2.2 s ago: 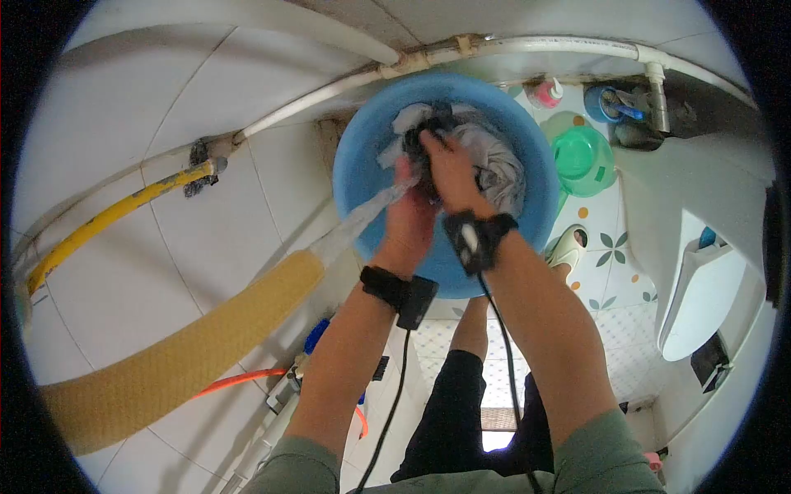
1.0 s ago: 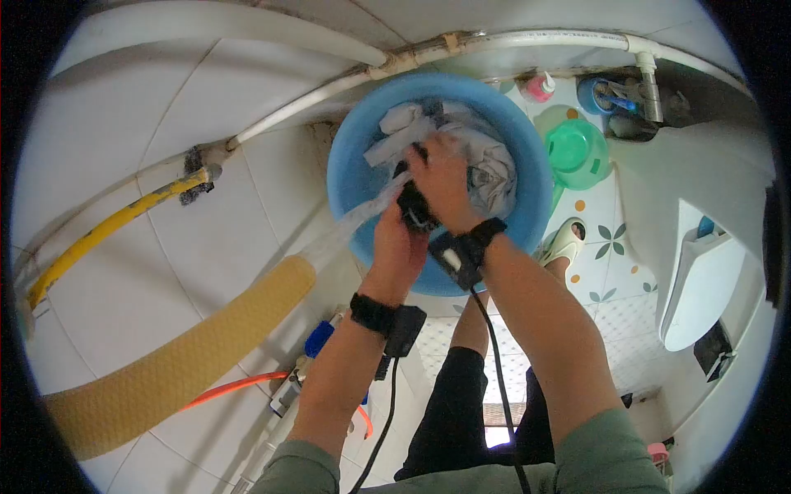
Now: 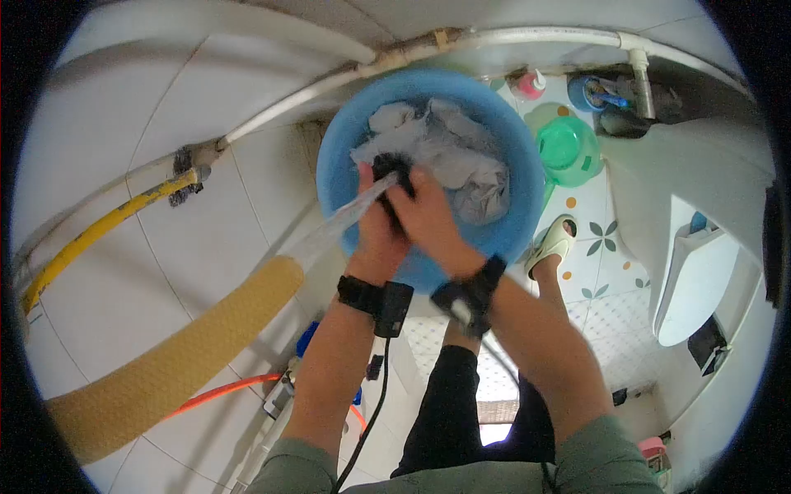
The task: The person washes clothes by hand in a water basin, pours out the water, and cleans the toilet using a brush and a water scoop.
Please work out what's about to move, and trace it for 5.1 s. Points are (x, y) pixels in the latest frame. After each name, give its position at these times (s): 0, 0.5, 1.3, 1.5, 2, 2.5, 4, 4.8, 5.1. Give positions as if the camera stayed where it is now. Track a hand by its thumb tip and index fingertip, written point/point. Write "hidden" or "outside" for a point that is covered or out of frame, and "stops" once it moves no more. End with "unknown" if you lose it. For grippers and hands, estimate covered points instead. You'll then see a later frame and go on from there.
black garment: (392, 180) (415, 184) (427, 173) (401, 210) (435, 232) (365, 175) stops
light grey garment: (451, 161) (451, 161) (451, 161) (451, 161) (409, 163) (416, 163) (417, 177) (430, 188) (435, 176)
left hand: (366, 167)/(400, 154) (371, 161)/(399, 145) (384, 170)/(416, 156) (379, 177)/(400, 160) (411, 219)/(419, 200) (400, 206)/(421, 192) (408, 201)/(402, 183) (394, 188)/(426, 190) (403, 211)/(407, 198)
right hand: (392, 188)/(400, 184) (406, 162)/(414, 151) (412, 152)/(415, 141) (392, 195)/(395, 184) (438, 161)/(443, 143) (423, 158)/(431, 155) (436, 156)/(437, 154) (399, 215)/(403, 205) (450, 145)/(449, 126)

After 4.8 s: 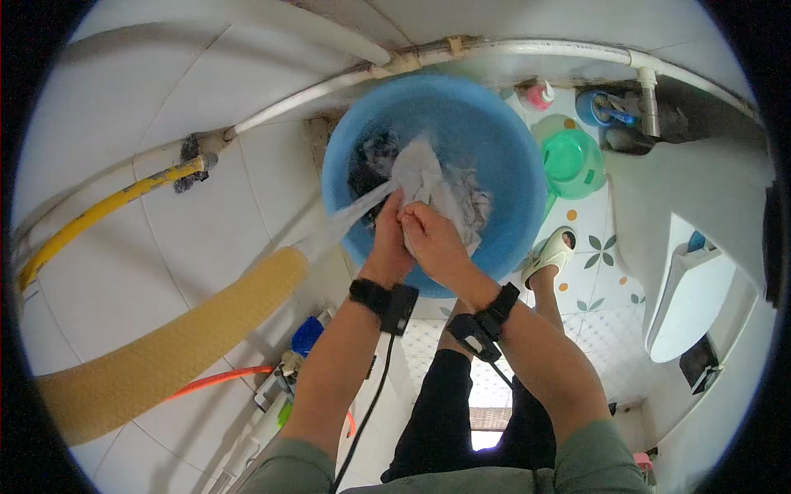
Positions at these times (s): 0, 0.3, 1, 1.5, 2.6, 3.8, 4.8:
light grey garment: (435, 191) (440, 181) (434, 204) (454, 185) (447, 194) (452, 223) (430, 174)
left hand: (399, 189)/(430, 193) (406, 212)/(411, 200) (398, 200)/(429, 184) (408, 218)/(381, 180) (415, 239)/(416, 226) (425, 289)/(431, 251) (432, 230)/(426, 211)
right hand: (402, 216)/(407, 207) (456, 150)/(457, 132) (411, 241)/(417, 210) (435, 205)/(427, 172) (432, 235)/(426, 205) (255, 484)/(151, 447) (451, 210)/(462, 205)

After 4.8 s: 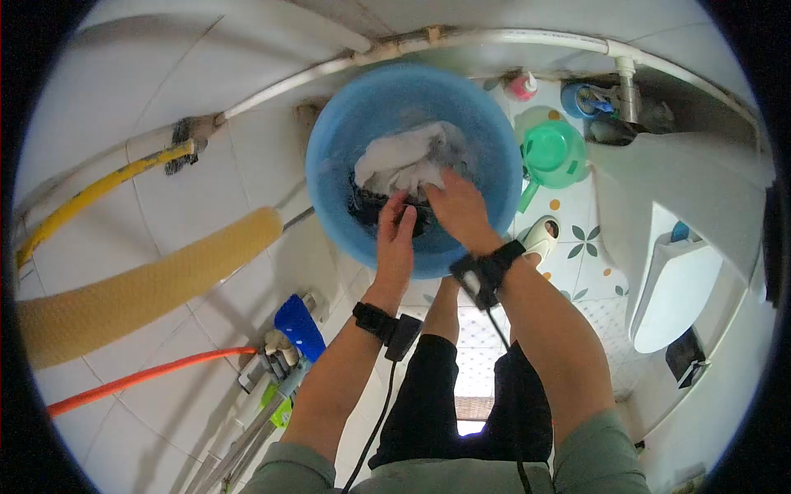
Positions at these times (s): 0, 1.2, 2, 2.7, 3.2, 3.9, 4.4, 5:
light grey garment: (410, 158) (401, 158) (411, 162) (416, 180) (426, 208) (382, 274) (399, 283) (400, 341)
left hand: (409, 209)/(404, 192) (368, 185)/(364, 172) (373, 160)/(372, 159) (374, 233)/(370, 208) (369, 245)/(369, 234) (302, 348)/(292, 311) (342, 351)/(328, 324) (341, 372)/(316, 337)
right hand: (429, 191)/(440, 188) (402, 152)/(394, 140) (423, 137)/(444, 134) (463, 181)/(460, 164) (536, 213)/(521, 181) (602, 312)/(551, 255) (487, 325)/(490, 285) (437, 492)/(389, 454)

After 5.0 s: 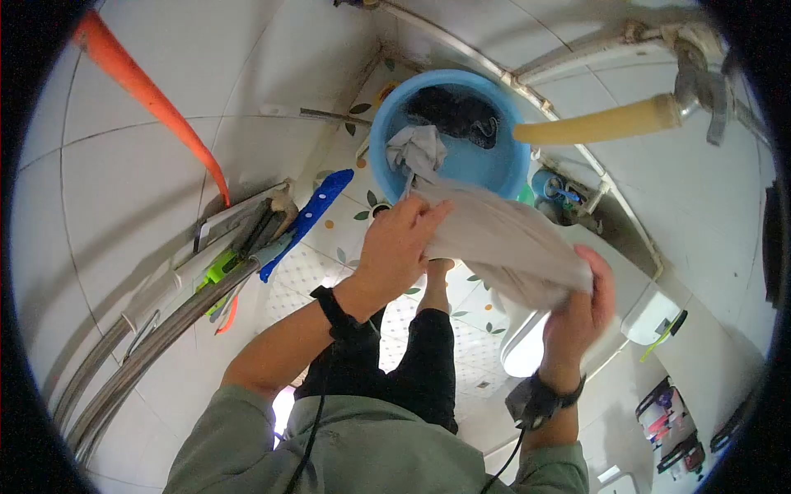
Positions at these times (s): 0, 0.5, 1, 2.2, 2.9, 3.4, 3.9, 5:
light grey garment: (492, 235) (489, 236) (490, 241) (431, 158) (423, 145) (437, 160) (431, 150) (512, 209)
left hand: (416, 246)/(447, 205) (433, 258)/(433, 231) (418, 285)/(435, 245) (455, 158)/(449, 147) (449, 150)/(445, 140) (493, 215)/(488, 182) (435, 221)/(436, 204) (498, 200)/(494, 171)
right hand: (579, 280)/(578, 250) (598, 300)/(605, 273) (626, 268)/(623, 247) (460, 158)/(464, 150) (463, 149)/(465, 149) (504, 175)/(497, 162) (451, 155)/(452, 147) (603, 272)/(608, 204)

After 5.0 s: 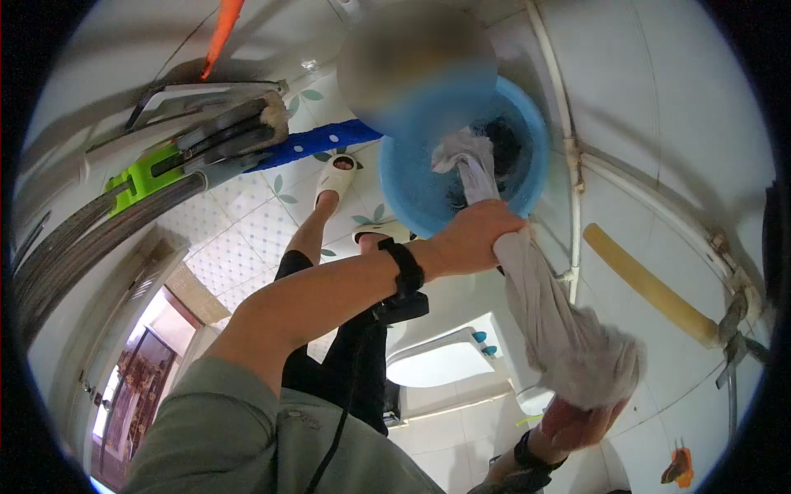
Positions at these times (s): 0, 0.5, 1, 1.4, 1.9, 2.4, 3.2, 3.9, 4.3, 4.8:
light grey garment: (538, 290) (457, 176) (441, 201) (431, 199) (491, 149) (472, 139) (480, 258) (491, 233) (484, 204) (469, 195)
left hand: (512, 259)/(527, 231) (468, 241)/(451, 219) (463, 271)/(459, 254) (450, 285)/(445, 258) (419, 280)/(431, 234) (387, 263)/(397, 237) (462, 155)/(478, 176) (471, 241)/(501, 228) (493, 205)/(484, 172) (483, 219)/(484, 216)
right hand: (601, 406)/(627, 353) (519, 228)/(536, 210) (482, 232)/(454, 223) (461, 236)/(445, 224) (495, 197)/(505, 170) (438, 187)/(451, 161) (476, 346)/(497, 275) (511, 244)/(494, 223) (492, 222)/(490, 205) (461, 235)/(498, 200)

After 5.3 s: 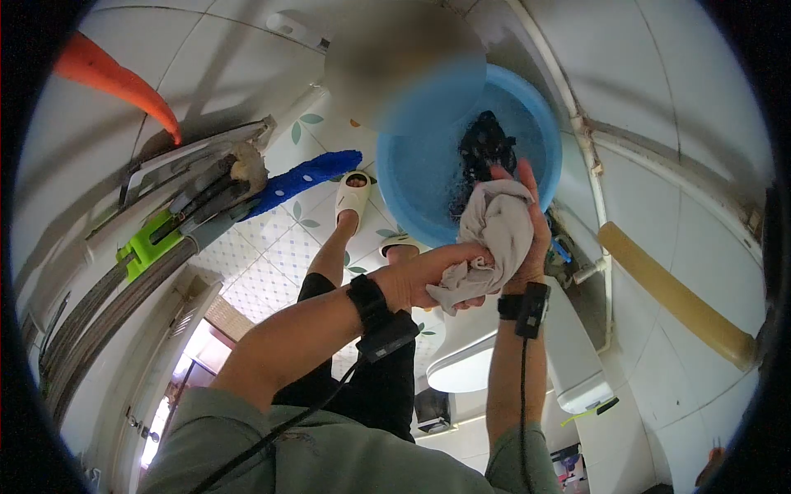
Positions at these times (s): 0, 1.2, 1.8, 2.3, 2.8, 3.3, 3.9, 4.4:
black garment: (484, 151) (484, 151) (484, 151) (474, 165) (483, 176) (480, 168) (469, 167) (503, 250)
light grey garment: (492, 237) (501, 251) (461, 211) (409, 211) (405, 209) (401, 213) (394, 220) (479, 216)
left hand: (485, 253)/(498, 270) (497, 280)/(492, 260) (480, 241)/(466, 217) (411, 229)/(415, 234) (404, 228)/(415, 236) (399, 238)/(416, 241) (391, 240)/(408, 235) (468, 266)/(474, 244)
right hand: (541, 205)/(516, 165) (544, 210)/(518, 176) (468, 168)/(466, 155) (472, 169)/(482, 159) (501, 172)/(520, 163) (509, 178)/(505, 175) (492, 155)/(490, 150) (517, 236)/(521, 218)

